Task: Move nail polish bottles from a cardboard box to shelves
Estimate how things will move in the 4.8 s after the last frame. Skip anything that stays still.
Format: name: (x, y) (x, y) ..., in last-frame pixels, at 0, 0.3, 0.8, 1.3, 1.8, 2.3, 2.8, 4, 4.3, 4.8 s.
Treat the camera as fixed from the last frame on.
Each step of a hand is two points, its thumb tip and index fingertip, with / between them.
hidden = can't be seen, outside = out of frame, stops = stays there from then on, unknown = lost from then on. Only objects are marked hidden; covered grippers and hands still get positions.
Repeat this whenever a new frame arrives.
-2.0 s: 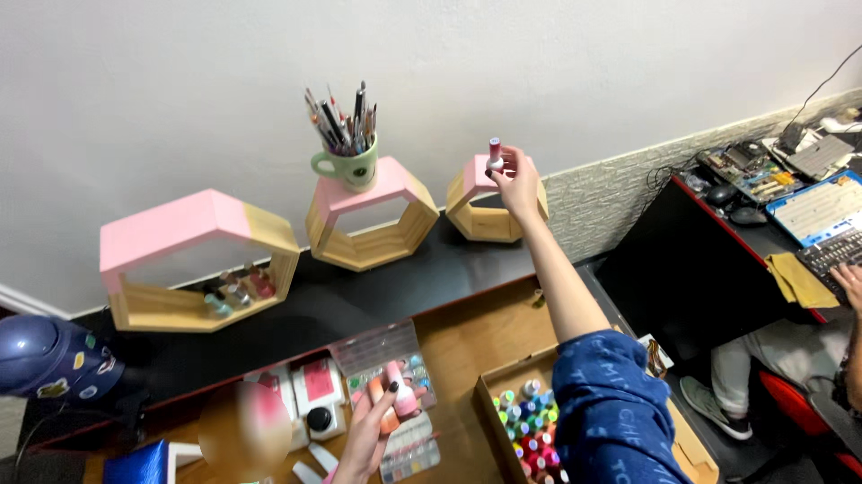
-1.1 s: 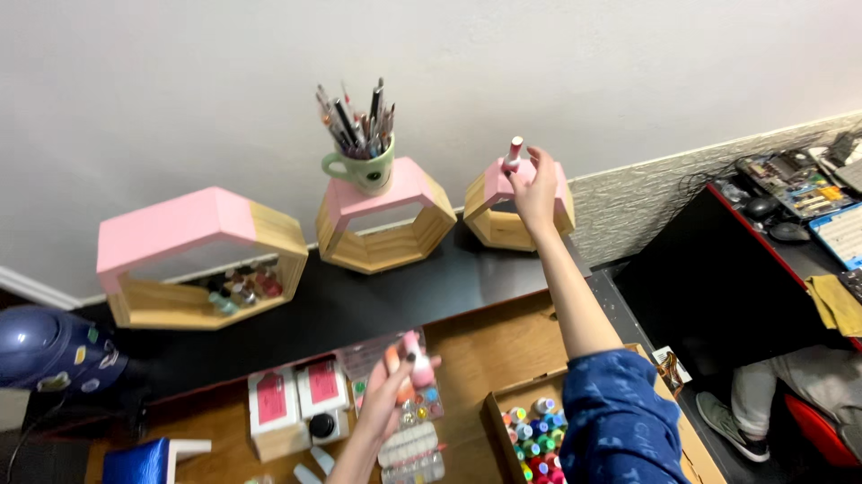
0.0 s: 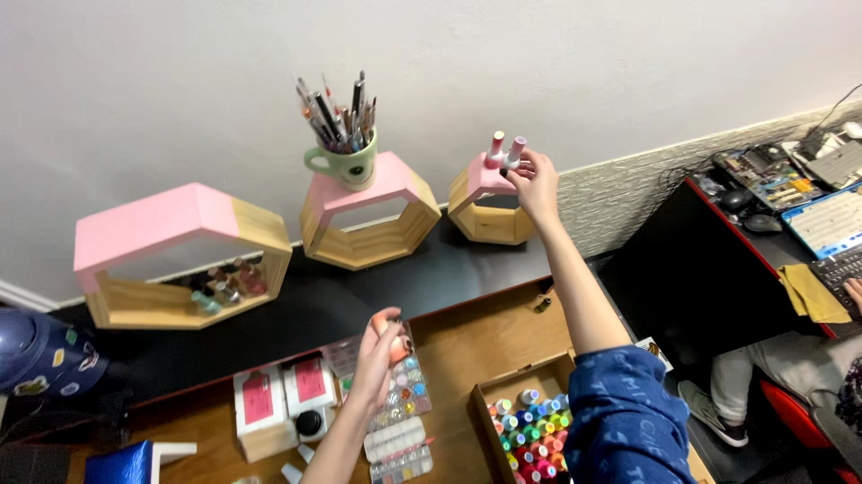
orange nail polish bottle: (392, 339) (394, 334) (402, 324) (437, 301) (449, 299) (464, 304) (530, 193) (535, 157) stops
left hand: (400, 326)/(400, 313) (412, 343)/(398, 314) (419, 341)/(406, 296) (449, 320)/(422, 281) (452, 323)/(433, 300) (459, 328)/(442, 306) (420, 348)/(415, 329) (381, 391)/(379, 376) stops
right hand: (510, 174)/(513, 152) (514, 166)/(518, 151) (516, 168)/(530, 148) (440, 309)/(434, 295) (451, 306)/(441, 285) (463, 311)/(460, 280) (531, 194)/(533, 178) (525, 167)/(537, 144) (515, 151)/(520, 128) (510, 146)/(511, 138)

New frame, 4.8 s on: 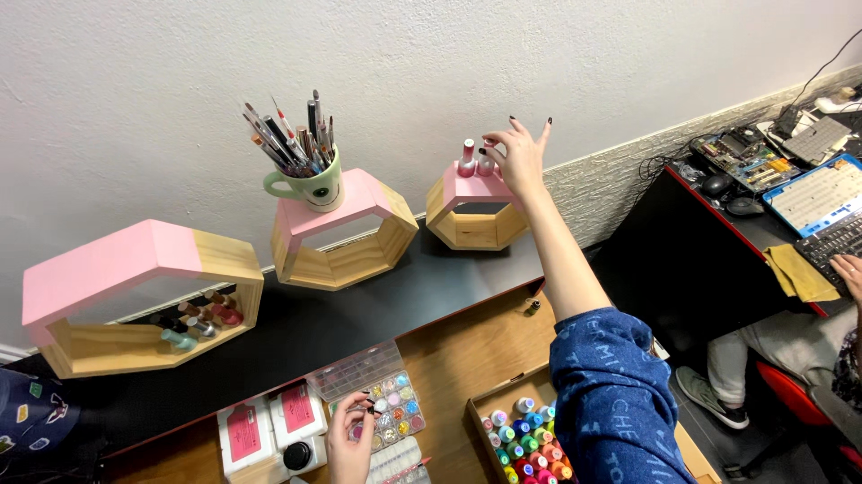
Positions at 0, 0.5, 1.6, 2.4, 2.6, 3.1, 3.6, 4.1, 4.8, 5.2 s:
coral pink nail polish bottle: hidden hidden hidden (488, 432) (488, 432) (478, 421) outside outside outside (453, 478)
lavender nail polish bottle: hidden hidden hidden (500, 426) (500, 426) (500, 426) (500, 426) (494, 423) (524, 440) (507, 468)
left hand: (368, 415)/(367, 398) (369, 418)/(367, 400) (405, 442)/(401, 421) outside outside outside outside outside (449, 480)/(451, 456) (457, 473)/(458, 446)
right hand: (483, 148)/(484, 139) (510, 160)/(531, 136) (600, 326)/(606, 316) (554, 459)/(551, 454) (501, 437)/(496, 428) (473, 412)/(470, 406) outside/(524, 481) (495, 422)/(493, 408) (527, 415)/(517, 414) outside/(502, 450)

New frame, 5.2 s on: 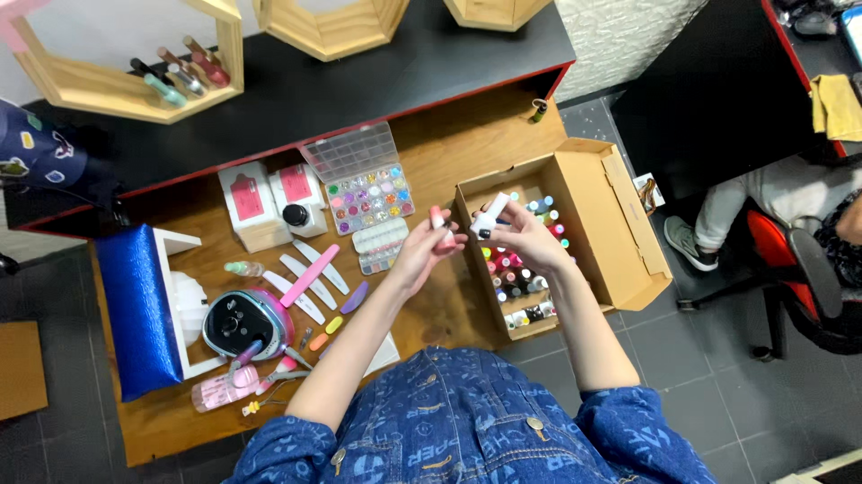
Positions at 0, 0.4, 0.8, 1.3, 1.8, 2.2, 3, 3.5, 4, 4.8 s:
coral pink nail polish bottle: (439, 223) (400, 222) (374, 206) (371, 190) (367, 177) (386, 123) (437, 76) outside outside hidden
lavender nail polish bottle: (489, 216) (508, 77) outside outside outside outside outside outside outside hidden
left hand: (444, 227)/(447, 213) (409, 229)/(411, 211) (384, 215)/(388, 194) (380, 202)/(383, 183) (378, 190)/(381, 171) (409, 158)/(389, 104) (413, 171)/(391, 137) (377, 225)/(372, 207) (380, 226)/(375, 209) (408, 261)/(403, 244)
right hand: (484, 235)/(487, 209) (486, 102)/(502, 61) outside outside outside (416, 114)/(409, 103) (437, 89)/(439, 69) outside outside (601, 170)/(593, 166)

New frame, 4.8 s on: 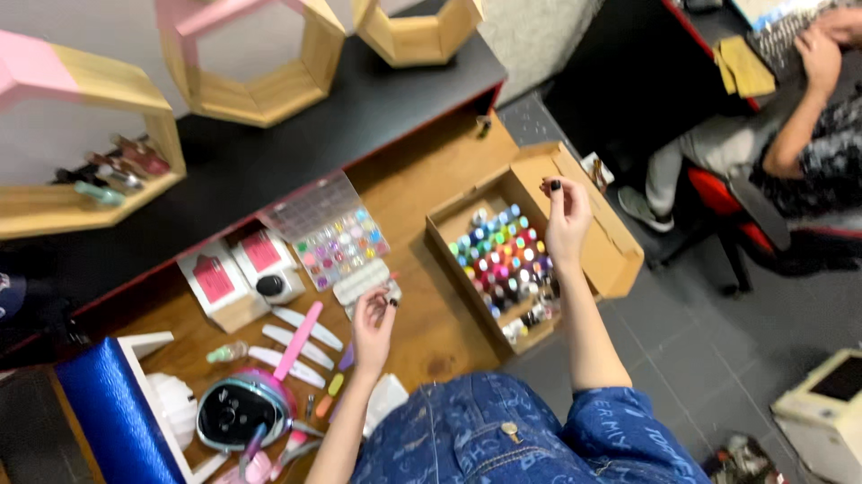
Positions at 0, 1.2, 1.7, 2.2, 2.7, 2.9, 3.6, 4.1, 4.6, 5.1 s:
white bottle with red top: hidden hidden hidden (452, 345) (397, 351) (393, 351) (393, 345) (413, 347) (401, 341) (365, 317)
white bottle with yellow cap: hidden hidden hidden hidden hidden hidden hidden (452, 346) (444, 336) (412, 205)
white bottle with dark green top: hidden hidden hidden hidden hidden hidden hidden (435, 344) (422, 331) (390, 308)
left hand: (394, 306)/(384, 290) (448, 354)/(449, 341) (466, 350)/(469, 341) (464, 349)/(455, 328) (413, 354)/(400, 337) (412, 354)/(398, 340) (414, 346)/(403, 331) (413, 336)/(422, 326) (425, 345)/(420, 328) (393, 322)/(390, 309)
right hand: (557, 182)/(548, 179) (515, 339)/(510, 336) (492, 338)/(493, 333) (454, 345)/(449, 333) (455, 374)/(442, 369) (453, 379)/(443, 374) (459, 355)/(451, 356) (441, 336)/(427, 331) (432, 326)/(415, 309) (411, 198)/(410, 178)

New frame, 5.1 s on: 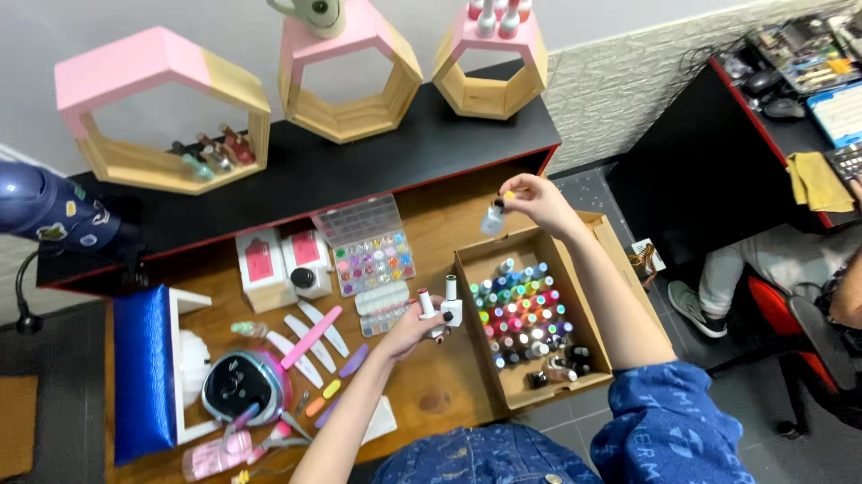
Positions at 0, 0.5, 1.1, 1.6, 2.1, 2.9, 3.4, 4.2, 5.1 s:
white bottle with red top: (427, 307) (416, 274) (419, 241) (419, 232) (422, 199) (414, 216) (415, 219) (436, 210) (496, 95)
white bottle with yellow cap: (496, 215) (496, 127) (483, 80) stops
white bottle with dark green top: (451, 304) (438, 269) (441, 239) (439, 227) (445, 188) (505, 86) (506, 82) stops
left hand: (452, 317)/(450, 305) (436, 281)/(435, 273) (440, 250)/(438, 242) (438, 238)/(439, 231) (444, 210)/(437, 195) (429, 228)/(428, 209) (431, 232)/(430, 211) (450, 227)/(430, 198) (418, 295)/(416, 287)
right hand: (498, 207)/(501, 190) (499, 116)/(496, 109) (483, 62)/(487, 62) (481, 68)/(494, 60) (446, 178)/(441, 168) (505, 79)/(506, 74) (511, 78)/(509, 70) (441, 213)/(436, 203) (503, 93)/(498, 85)

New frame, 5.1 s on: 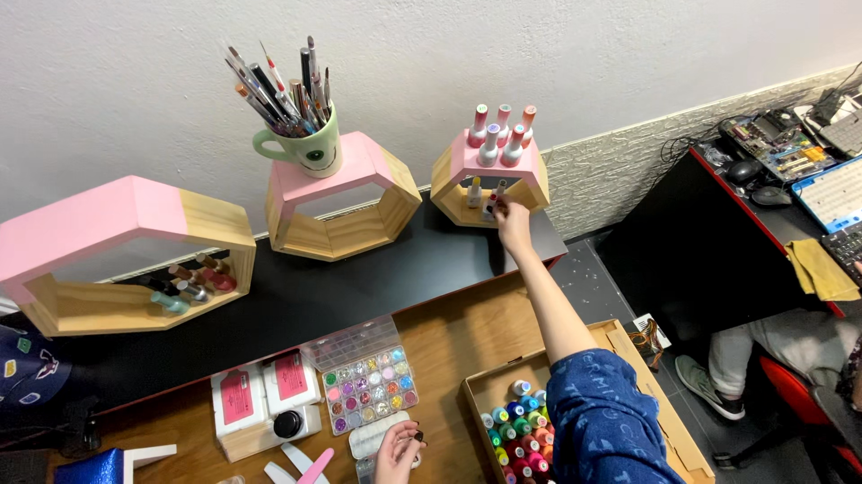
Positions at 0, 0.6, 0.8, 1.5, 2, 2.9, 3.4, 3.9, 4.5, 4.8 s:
small dark green bottle: (536, 291) (536, 291) (536, 291) (536, 291) (536, 291) (535, 290) (480, 400) outside (330, 449) (332, 436)
left hand: (419, 437)/(416, 425) (423, 441)/(421, 428) (420, 442)/(421, 431) outside/(468, 477) outside outside outside outside (342, 454)/(334, 440) (341, 443)/(336, 429)
right hand: (497, 206)/(492, 198) (495, 220)/(491, 196) (498, 241)/(500, 225) (588, 460)/(582, 446) (572, 354)/(570, 345) (543, 286)/(536, 285) (497, 410)/(489, 407) outside outside/(427, 473) outside/(458, 476)

